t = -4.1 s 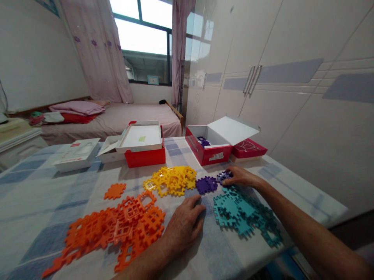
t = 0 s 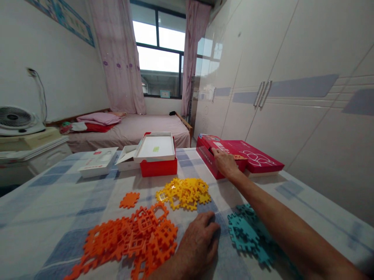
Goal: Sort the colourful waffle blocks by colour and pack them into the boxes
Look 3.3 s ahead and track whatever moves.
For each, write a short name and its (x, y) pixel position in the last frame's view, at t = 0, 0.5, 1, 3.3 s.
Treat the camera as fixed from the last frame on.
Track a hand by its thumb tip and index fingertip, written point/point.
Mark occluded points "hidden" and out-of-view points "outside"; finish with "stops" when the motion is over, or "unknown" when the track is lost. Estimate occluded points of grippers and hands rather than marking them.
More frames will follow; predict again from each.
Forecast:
right hand: (215, 156)/(212, 153) (207, 158)/(206, 148) (207, 159)/(206, 148) (272, 180)/(272, 178)

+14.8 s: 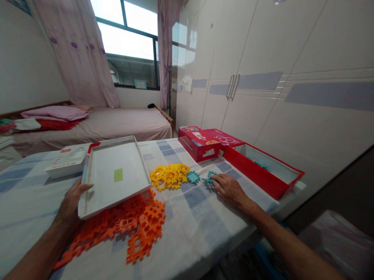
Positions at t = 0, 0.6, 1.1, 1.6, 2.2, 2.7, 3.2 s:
bunch of teal waffle blocks: (212, 181) (217, 177) (242, 156) (262, 165) stops
teal waffle block: (232, 197) (232, 197) (232, 197) (231, 194) (194, 176) (241, 150) hidden
teal waffle block: (193, 177) (193, 177) (193, 177) (193, 177) (192, 178) (239, 148) hidden
right hand: (215, 182)/(210, 177) (219, 174)/(219, 178) (241, 156)/(244, 152) (231, 199)/(228, 188) (192, 180)/(193, 171) (233, 152)/(238, 144) (223, 201)/(220, 184)

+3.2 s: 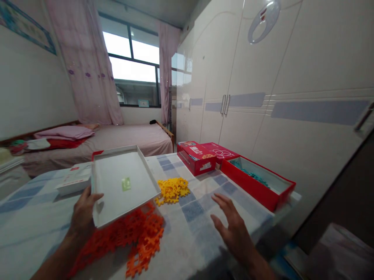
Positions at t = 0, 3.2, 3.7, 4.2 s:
large white patterned box lid: (123, 184) (261, 169) (257, 173) (238, 164)
left hand: (109, 191)/(109, 187) (192, 228)/(199, 219) stops
right hand: (217, 213)/(213, 196) (292, 180)/(292, 188) (287, 182)/(291, 192) (288, 183)/(297, 185)

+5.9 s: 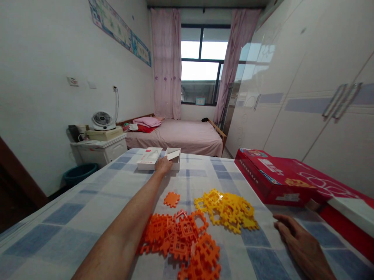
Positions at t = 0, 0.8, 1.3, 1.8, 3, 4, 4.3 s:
small white box tray: (173, 159) (176, 165) (208, 179) (271, 227) outside stops
small white printed lid: (172, 155) (175, 159) (207, 167) outside (162, 176) (164, 178) (165, 178)
left hand: (171, 162)/(170, 159) (164, 167)/(167, 165) (186, 176)/(194, 172) (257, 271)/(266, 244) (157, 183)/(162, 186) (161, 183)/(164, 190) (161, 183)/(164, 191)
right hand: (277, 221)/(273, 218) (278, 223)/(272, 218) (251, 212)/(253, 197) (305, 272)/(284, 231) (268, 224)/(266, 200) (226, 208)/(230, 200) (227, 208)/(230, 198)

